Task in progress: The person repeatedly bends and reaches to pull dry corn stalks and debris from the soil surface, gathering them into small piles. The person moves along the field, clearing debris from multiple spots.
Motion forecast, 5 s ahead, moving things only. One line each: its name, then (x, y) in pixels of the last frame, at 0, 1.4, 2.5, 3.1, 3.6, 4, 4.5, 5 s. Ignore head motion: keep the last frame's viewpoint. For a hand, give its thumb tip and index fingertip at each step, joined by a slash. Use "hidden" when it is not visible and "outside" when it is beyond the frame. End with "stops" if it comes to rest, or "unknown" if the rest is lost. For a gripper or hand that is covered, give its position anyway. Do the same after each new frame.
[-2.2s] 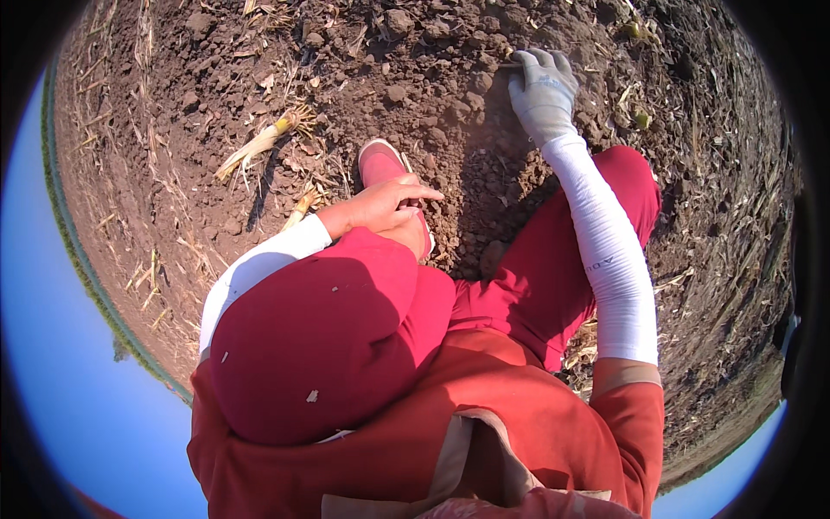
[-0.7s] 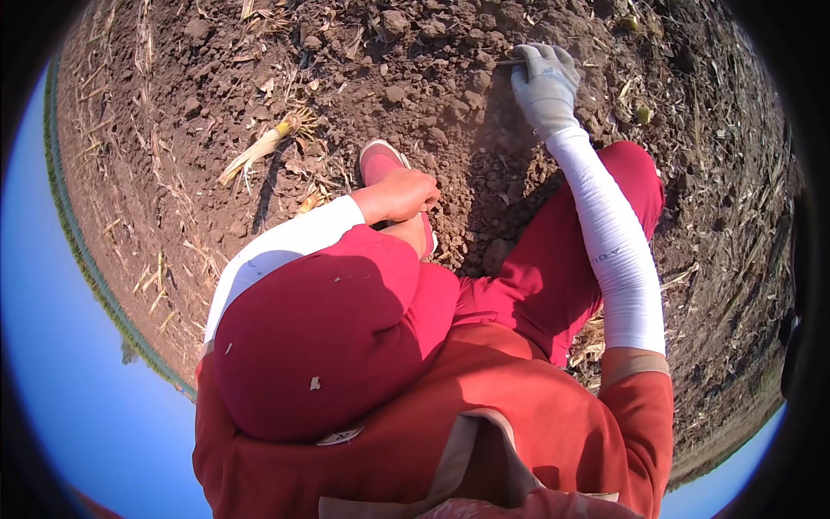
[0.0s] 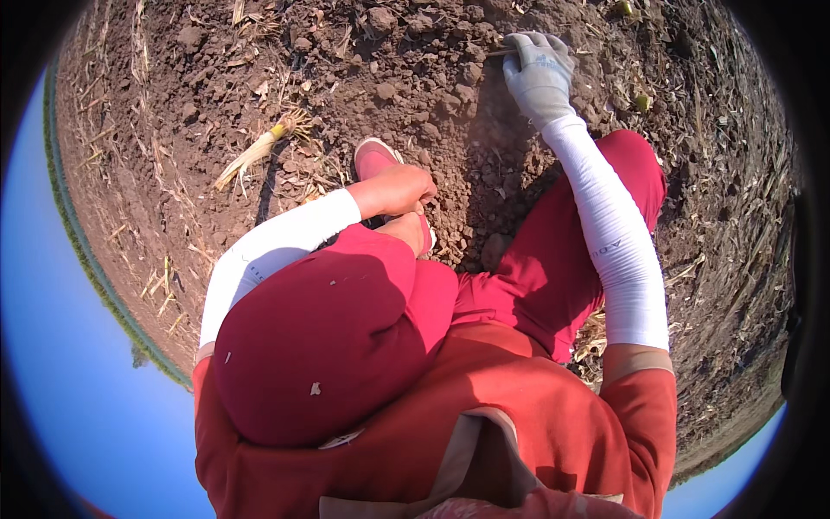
left hand: (415, 211)/(415, 202) (410, 242)/(418, 259) (227, 349)/(301, 351) (388, 239)/(400, 258) (394, 221)/(403, 222) (400, 210)/(403, 213) (401, 207)/(405, 210) (402, 207)/(411, 204)
right hand: (512, 57)/(511, 39) (511, 58)/(508, 40) (501, 65)/(499, 43) (506, 63)/(505, 44) (651, 54)/(669, 55) (675, 85)/(684, 86) outside outside

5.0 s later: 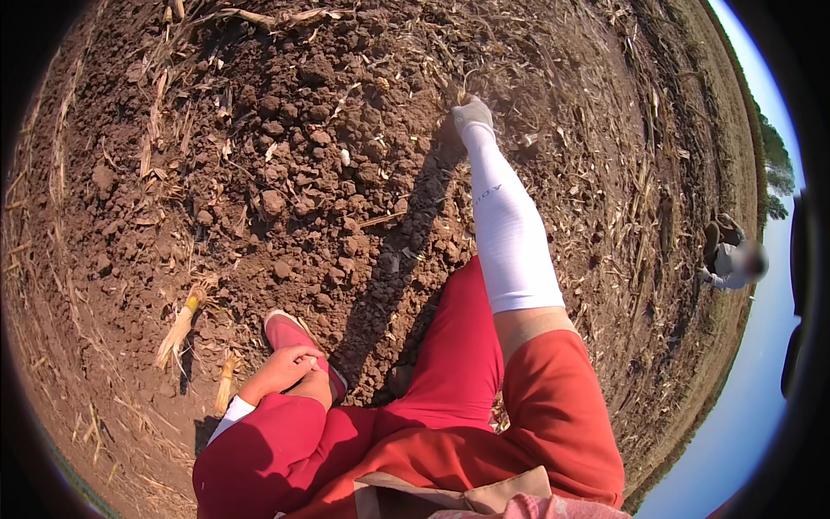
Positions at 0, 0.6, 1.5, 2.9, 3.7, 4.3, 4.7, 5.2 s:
left hand: (314, 362)/(320, 357) (316, 352)/(319, 346) (314, 351)/(318, 345) (313, 347)/(318, 340) stops
right hand: (454, 108)/(468, 105) (517, 160)/(518, 157) (507, 228)/(514, 222) (467, 202)/(475, 187) (517, 208)/(526, 203) (491, 215)/(495, 195) (488, 205)/(489, 199) (481, 203)/(493, 183)

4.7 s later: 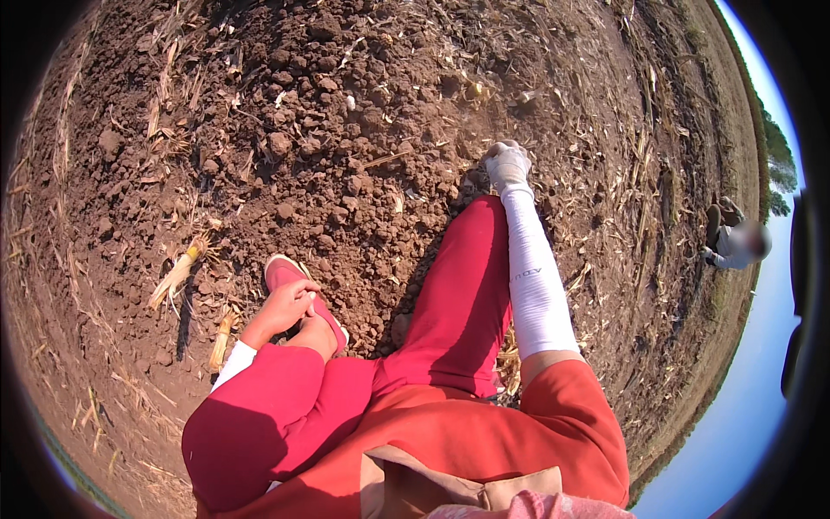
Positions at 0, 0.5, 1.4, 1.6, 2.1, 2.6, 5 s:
thin dry twig: (386, 160) (386, 160) (458, 110) (426, 122) (406, 119) (418, 123) hidden
right hand: (488, 159)/(489, 154) (481, 151)/(492, 132) (458, 135)/(451, 134) (430, 142)/(417, 153) (414, 140)/(405, 150) (408, 141)/(404, 144) unknown

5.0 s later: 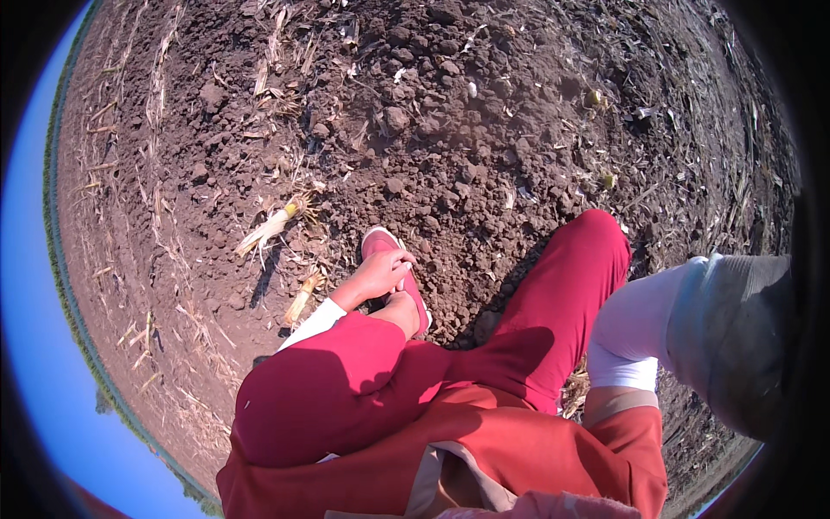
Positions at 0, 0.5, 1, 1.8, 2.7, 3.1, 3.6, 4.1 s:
thick dry corn stalk: (271, 54) (271, 54) (271, 54) (271, 54) (283, 29) (318, 41) (377, 35) (346, 64)
left hand: (407, 266)/(413, 265) (405, 266)/(410, 264) (414, 263)/(419, 260) (307, 105)/(303, 110) (301, 65)/(296, 74) (326, 81)/(326, 94) (366, 82)/(358, 89) (305, 60)/(282, 63)

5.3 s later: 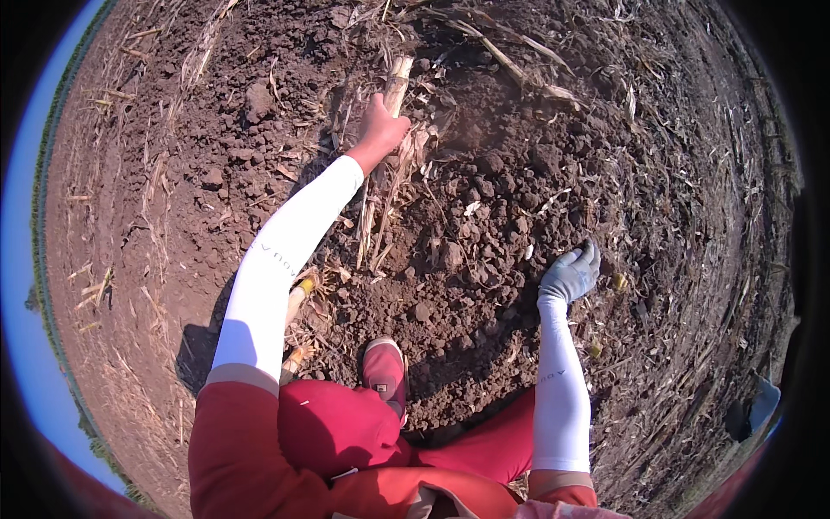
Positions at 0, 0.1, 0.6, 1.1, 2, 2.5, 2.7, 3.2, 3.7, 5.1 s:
thick dry corn stalk: (385, 143) (398, 142) (413, 148) (396, 217) (392, 163) (266, 177) (274, 183) (281, 190) (262, 232) (329, 218)
left hand: (404, 119)/(386, 101) (418, 117)/(399, 95) (436, 119)/(420, 104) (435, 184)/(409, 173) (423, 139)/(411, 122) (288, 168)/(282, 156) (288, 178)/(286, 161) (297, 191)/(291, 174) (281, 224)/(275, 212) (358, 213)/(350, 198)

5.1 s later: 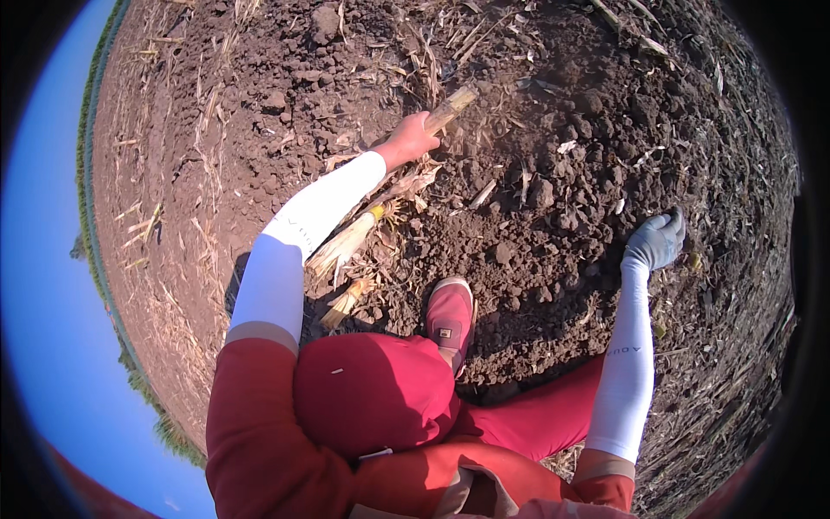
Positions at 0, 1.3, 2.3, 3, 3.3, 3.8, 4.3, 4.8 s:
thick dry corn stalk: (406, 144) (394, 145) (323, 165) (311, 190) (313, 199) (323, 157) (329, 140) (389, 183)
left hand: (439, 141)/(430, 125) (430, 142)/(413, 115) (343, 155)/(333, 132) (336, 178)/(312, 164) (330, 195)/(321, 187) (342, 147)/(331, 133) (354, 132)/(350, 121) (403, 184)/(409, 167)

